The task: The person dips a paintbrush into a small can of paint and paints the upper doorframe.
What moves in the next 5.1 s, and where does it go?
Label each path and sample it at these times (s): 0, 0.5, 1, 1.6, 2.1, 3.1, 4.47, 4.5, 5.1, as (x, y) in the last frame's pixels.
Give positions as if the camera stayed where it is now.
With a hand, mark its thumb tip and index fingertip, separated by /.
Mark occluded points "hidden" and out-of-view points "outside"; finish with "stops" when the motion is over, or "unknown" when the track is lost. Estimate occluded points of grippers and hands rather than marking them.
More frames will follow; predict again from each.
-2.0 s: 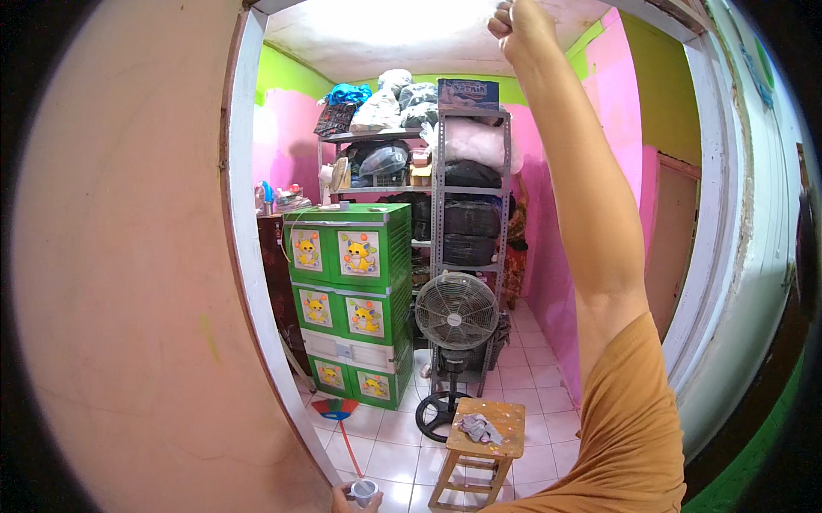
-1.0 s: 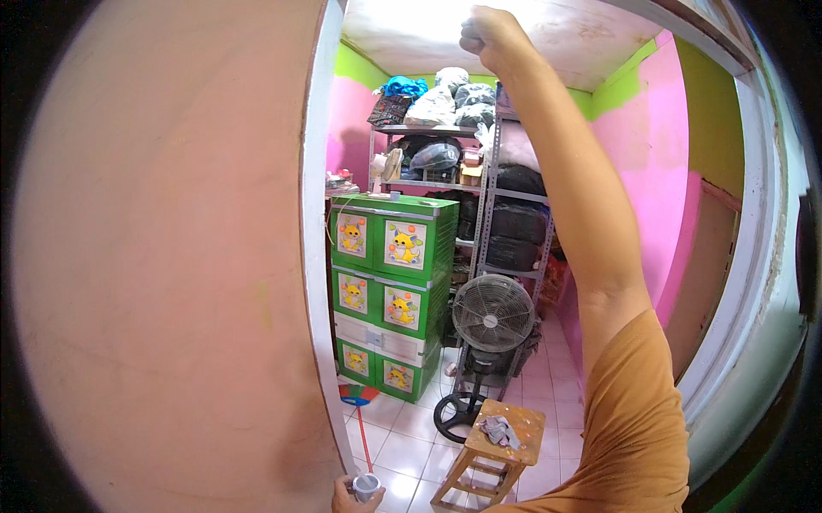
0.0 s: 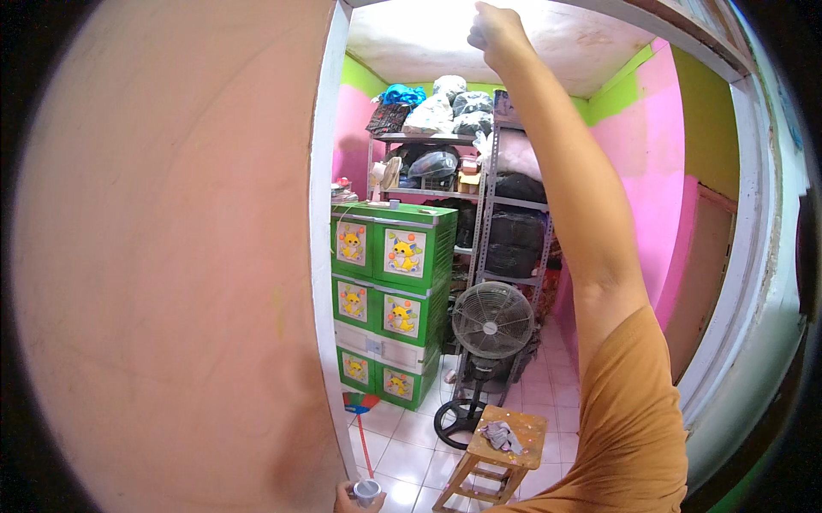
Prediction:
small paint can: (367, 492) (394, 486) (414, 483) (425, 479) (436, 477) (449, 473) (441, 478) (439, 478) (426, 479)
paintbrush: (559, 30) (647, 48) (674, 60) (707, 81) (642, 72) (703, 96) (610, 62) (601, 57) (643, 47)
left hand: (386, 496)/(358, 482) (407, 488)/(385, 476) (428, 488)/(405, 473) (440, 486)/(417, 471) (453, 484)/(430, 468) (463, 481)/(441, 465) (455, 485)/(433, 468) (454, 485)/(432, 469) (441, 486)/(417, 470)
right hand: (475, 5)/(478, 14) (654, 55)/(655, 66) (672, 61)/(666, 68) (710, 89)/(707, 95) (664, 68)/(660, 63) (712, 81)/(707, 81) (633, 41)/(630, 42) (617, 36)/(614, 39) (635, 8)/(636, 17)

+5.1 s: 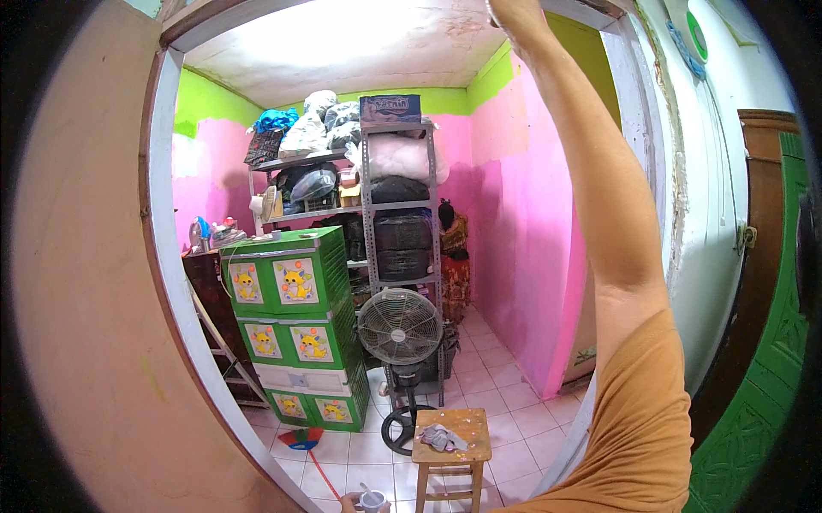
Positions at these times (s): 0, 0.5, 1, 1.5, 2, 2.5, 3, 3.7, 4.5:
small paint can: (371, 501) (377, 495) (370, 499) (385, 489) (389, 491) (395, 489) (397, 488) (357, 510) (345, 510)
paintbrush: (491, 13) (618, 23) hidden hidden hidden hidden hidden (312, 23) outside
left hand: (387, 506)/(360, 495) (392, 502)/(366, 487) (386, 506)/(361, 493) (399, 497)/(376, 484) (406, 498)/(382, 486) (411, 495)/(387, 484) (414, 495)/(389, 484) (376, 512)/(348, 504) (359, 512)/(336, 502)
right hand: outside (613, 39)/(608, 40) outside (601, 14)/(590, 13) (598, 17)/(604, 10) (631, 29)/(622, 24) (626, 32)/(621, 24) outside outside

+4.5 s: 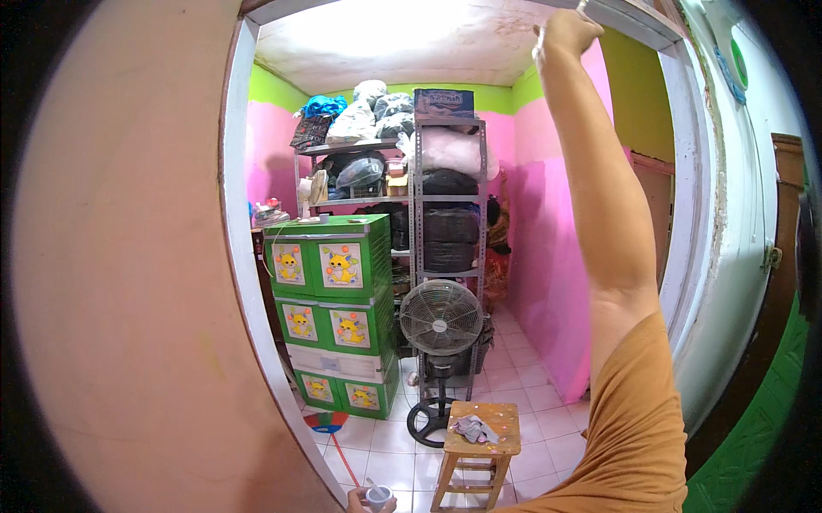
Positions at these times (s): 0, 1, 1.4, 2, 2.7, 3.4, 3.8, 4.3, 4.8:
small paint can: (378, 498) (365, 498) (367, 501) (372, 500) (418, 475) (424, 475) (426, 478) (441, 508) outside
paintbrush: (582, 6) hidden hidden hidden (659, 49) (636, 49) (549, 222) (537, 463) outside
left hand: (392, 500)/(368, 490) (383, 502)/(353, 489) (386, 504)/(359, 492) (386, 502)/(360, 491) (433, 482)/(409, 472) (439, 483)/(416, 471) (438, 487)/(421, 472) outside/(434, 498) outside
right hand: (574, 12)/(576, 10) outside outside outside (668, 60)/(665, 60) (644, 59)/(639, 62) (568, 253)/(564, 244) (554, 484)/(548, 473) outside

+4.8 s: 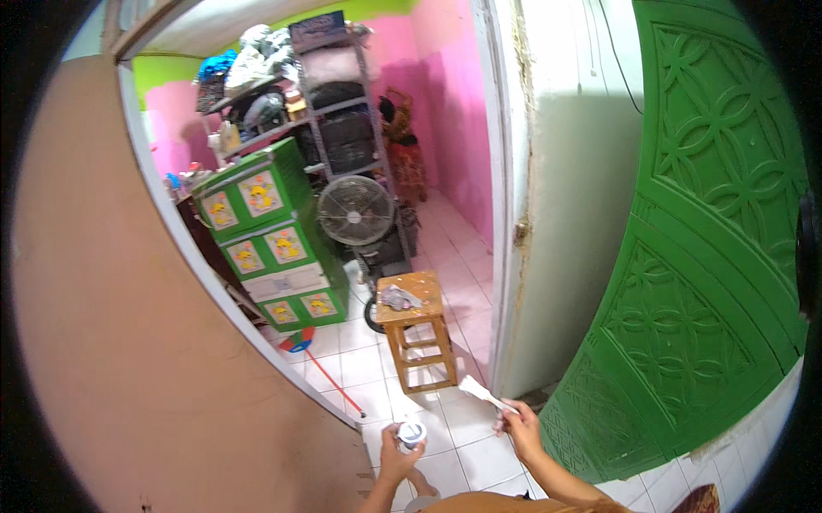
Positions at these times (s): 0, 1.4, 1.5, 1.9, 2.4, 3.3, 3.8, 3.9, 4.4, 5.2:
small paint can: (411, 435) (363, 439) (363, 428) (348, 401) (327, 394) (318, 339) (316, 339) (314, 340) (300, 356) (295, 442)
paintbrush: (488, 396) (395, 397) (386, 394) (342, 377) (317, 371) (318, 304) (316, 308) (315, 307) (295, 303) (167, 90)
left hand: (422, 443)/(399, 427) (379, 445)/(350, 431) (378, 435)/(349, 420) (363, 409)/(337, 392) (342, 394)/(321, 381) (332, 340)/(310, 329) (329, 343)/(305, 332) (327, 344)/(303, 334) (315, 358)/(288, 353) (310, 437)/(286, 443)
right hand: (505, 411)/(502, 401) (422, 389)/(416, 381) (408, 384)/(403, 377) (350, 368)/(347, 362) (317, 368)/(320, 365) (324, 282)/(324, 286) (317, 286)/(318, 293) (318, 280)/(319, 288) (312, 278)/(312, 285) (185, 92)/(179, 97)

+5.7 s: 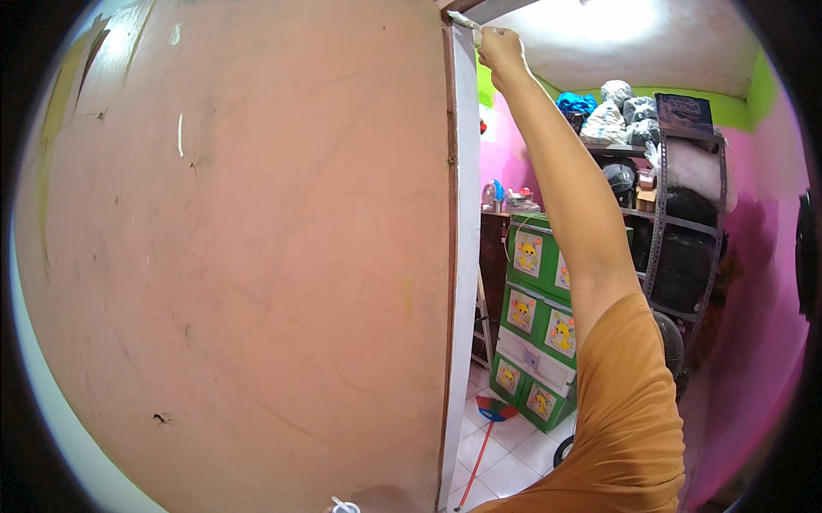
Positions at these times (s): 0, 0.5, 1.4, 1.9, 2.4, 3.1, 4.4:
paintbrush: (466, 22) (509, 4) (478, 7) (485, 12) (496, 6) outside outside
right hand: (480, 29)/(477, 36) (524, 1)/(522, 5) (492, 11)/(498, 17) (504, 18)/(509, 25) outside (511, 1)/(519, 9) outside

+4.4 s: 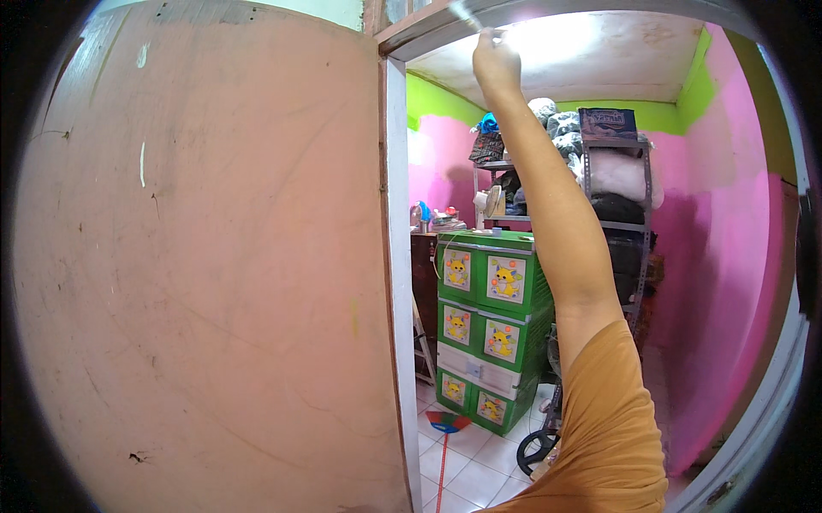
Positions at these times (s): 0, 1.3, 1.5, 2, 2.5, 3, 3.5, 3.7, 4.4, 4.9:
paintbrush: (469, 18) (645, 8) (724, 26) (644, 6) hidden (699, 10) (712, 13) (658, 8) (489, 26) (398, 63)
left hand: outside outside outside outside outside outside/(408, 512) outside outside outside outside
right hand: (488, 26)/(503, 28) (643, 7)/(636, 17) (715, 26)/(708, 30) (669, 9)/(668, 15) unknown

